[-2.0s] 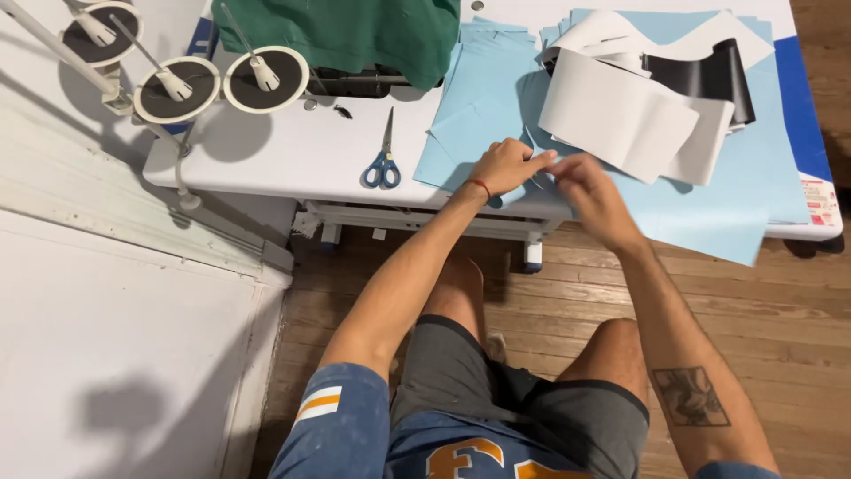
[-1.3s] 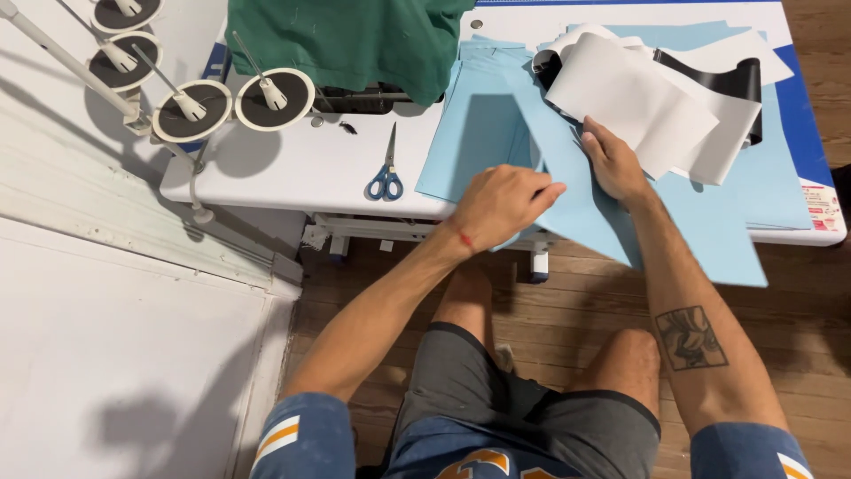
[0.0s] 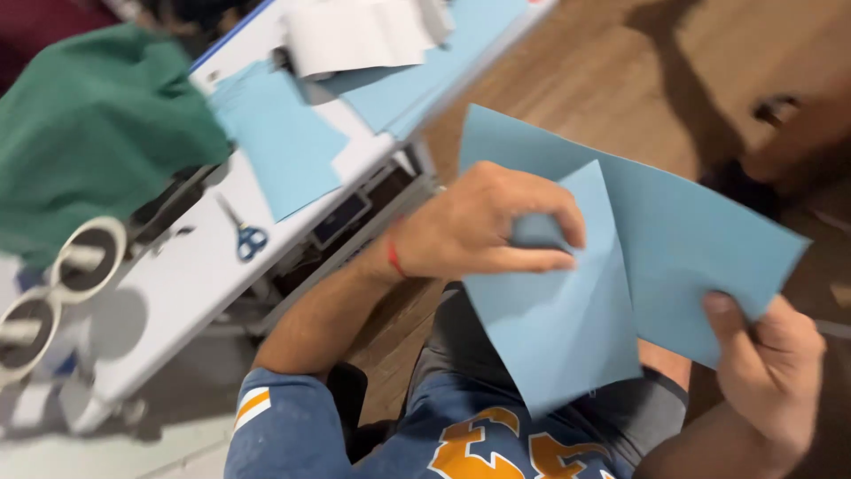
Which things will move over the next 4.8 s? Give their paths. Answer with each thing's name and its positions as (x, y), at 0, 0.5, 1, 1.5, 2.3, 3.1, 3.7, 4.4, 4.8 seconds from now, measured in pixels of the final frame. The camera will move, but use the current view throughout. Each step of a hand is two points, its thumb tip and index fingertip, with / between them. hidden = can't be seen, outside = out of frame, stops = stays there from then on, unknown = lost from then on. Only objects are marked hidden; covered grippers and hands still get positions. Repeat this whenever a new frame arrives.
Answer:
large light blue fabric panel: (658, 239) outside outside hidden outside outside outside outside outside
small light blue pocket piece: (558, 299) (823, 440) outside outside outside outside outside outside outside
left hand: (577, 265)/(573, 249) (777, 381)/(828, 387) outside outside outside outside outside outside outside
right hand: (721, 297)/(718, 302) outside outside unknown

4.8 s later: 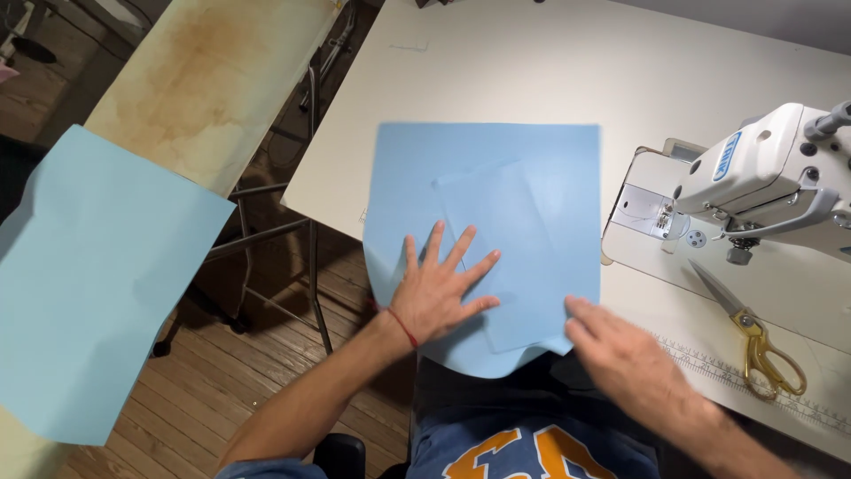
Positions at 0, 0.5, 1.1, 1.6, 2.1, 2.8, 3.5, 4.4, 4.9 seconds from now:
large light blue fabric panel: (485, 239) (466, 194) (469, 207) (472, 199) (484, 185) (485, 184) (481, 191) (498, 207) (498, 207)
small light blue pocket piece: (503, 255) (473, 210) (459, 215) (456, 217) (465, 198) (461, 197) (463, 208) (477, 232) (480, 231)
left hand: (498, 307)/(498, 250) (451, 245)/(463, 197) (460, 253)/(449, 201) (457, 259)/(442, 205) (464, 228)/(449, 181) (432, 81)/(431, 85) (495, 209)/(496, 153) (492, 233)/(508, 177) (497, 229)/(510, 174)
right hand: (593, 345)/(573, 328) (544, 262)/(546, 216) (526, 307)/(538, 265) (528, 295)/(543, 254) (519, 297)/(513, 253) (505, 311)/(501, 267) (621, 323)/(623, 317) (605, 285)/(619, 236) (631, 301)/(633, 275)

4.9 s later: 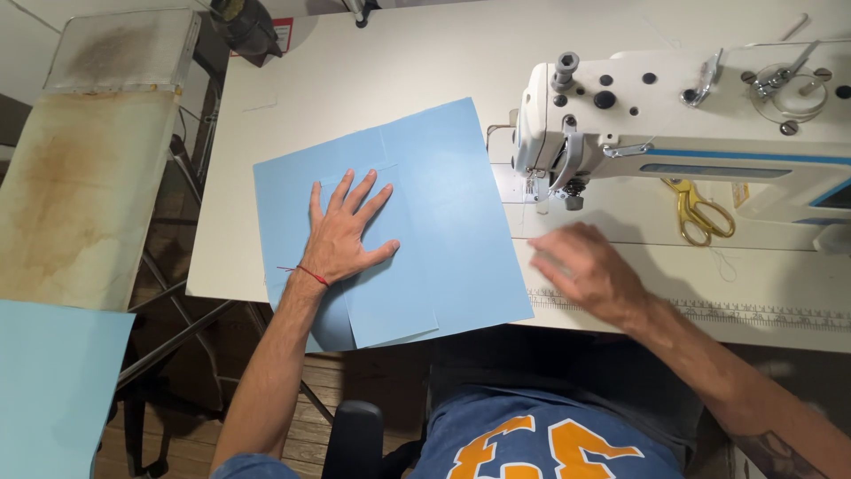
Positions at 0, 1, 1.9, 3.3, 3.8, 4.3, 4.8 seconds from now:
large light blue fabric panel: (392, 224) (391, 227) (421, 250) (505, 252) stops
small light blue pocket piece: (379, 253) (376, 254) (408, 267) (483, 267) stops
left hand: (398, 244)/(392, 190) (389, 229)/(377, 208) (397, 263)/(390, 201) (502, 278)/(513, 202) (508, 273)/(517, 198) stops
right hand: (535, 267)/(529, 242) (546, 213)/(557, 202) (568, 210)/(605, 209) (590, 286)/(591, 232) (596, 279)/(597, 228) (565, 260)/(581, 206) (518, 227)/(558, 185)

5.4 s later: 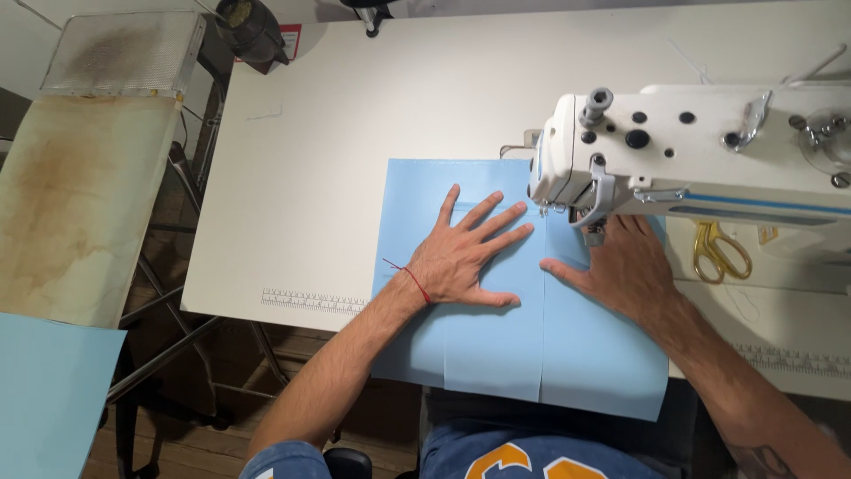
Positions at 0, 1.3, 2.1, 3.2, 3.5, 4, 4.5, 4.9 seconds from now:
left hand: (517, 301)/(533, 227) (531, 305)/(537, 234) (527, 298)/(533, 228) (534, 308)/(537, 229) stops
right hand: (534, 263)/(577, 213) (560, 386)/(530, 387) (544, 402)/(509, 427) (557, 403)/(524, 432) (548, 407)/(523, 414) (536, 406)/(523, 434) stops

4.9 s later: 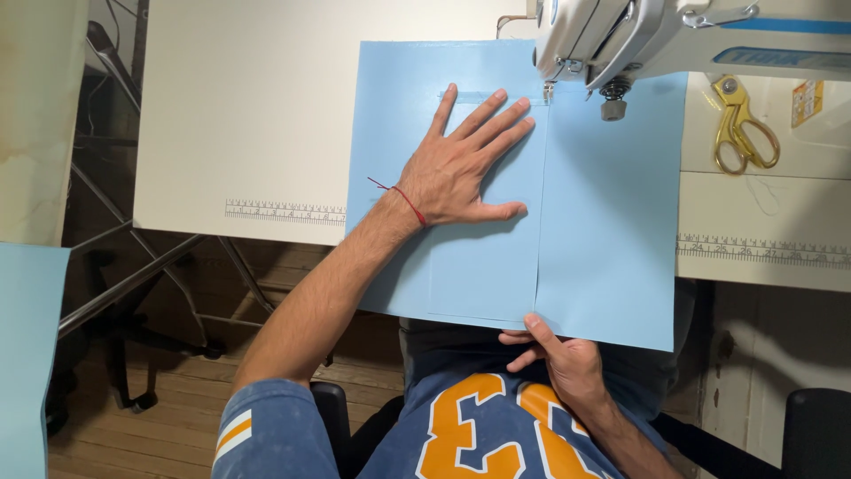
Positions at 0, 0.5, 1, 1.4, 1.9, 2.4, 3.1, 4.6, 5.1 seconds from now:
left hand: (525, 210)/(531, 120) (523, 210)/(531, 119) (524, 213)/(530, 118) (525, 211)/(542, 128) (524, 237)/(539, 130) stops
right hand: (527, 318)/(513, 345) (526, 317)/(512, 346) (525, 320)/(514, 360) (528, 330)/(514, 318) (554, 419)/(533, 368) (833, 190)/outside (787, 209)/(846, 155) (527, 311)/(520, 320) (525, 310)/(526, 294)

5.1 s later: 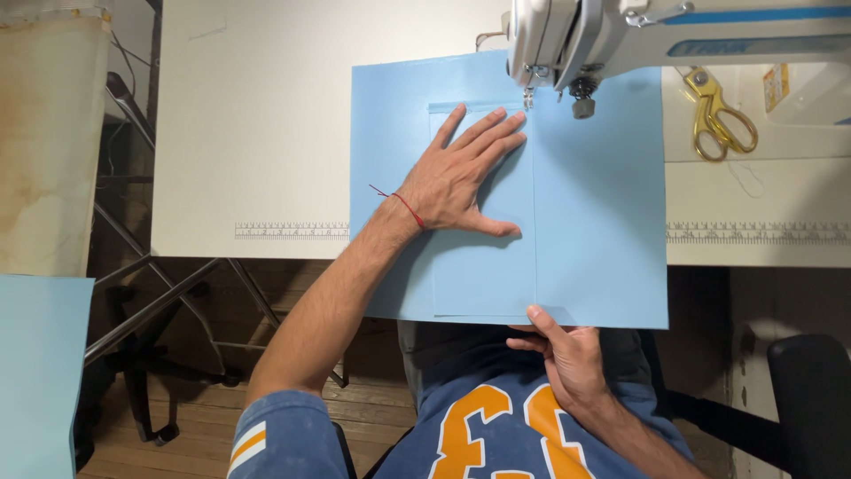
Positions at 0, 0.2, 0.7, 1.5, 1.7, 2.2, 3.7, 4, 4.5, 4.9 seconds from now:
large light blue fabric panel: (508, 190) (508, 182) (507, 160) (508, 140) (511, 140) (502, 137) (511, 74) (510, 68) (511, 66) (511, 48)
small light blue pocket piece: (483, 209) (483, 202) (482, 178) (482, 158) (483, 158) (476, 159) (481, 93) (482, 87) (481, 87) (482, 68)
left hand: (520, 238)/(521, 134) (519, 231)/(520, 128) (517, 206)/(520, 101) (516, 188)/(514, 95) (516, 188)/(516, 95) (509, 253)/(517, 163) (519, 190)/(523, 104) (519, 185)/(525, 101) (519, 186)/(521, 114) (519, 166)/(520, 95)
right hand: (530, 310)/(531, 296) (530, 303)/(537, 278) (527, 281)/(529, 264) (524, 288)/(522, 250) (526, 289)/(525, 254) (518, 295)/(516, 250) (521, 231)/(519, 191) (545, 215)/(535, 176) (533, 218)/(524, 187) (532, 202)/(526, 169)

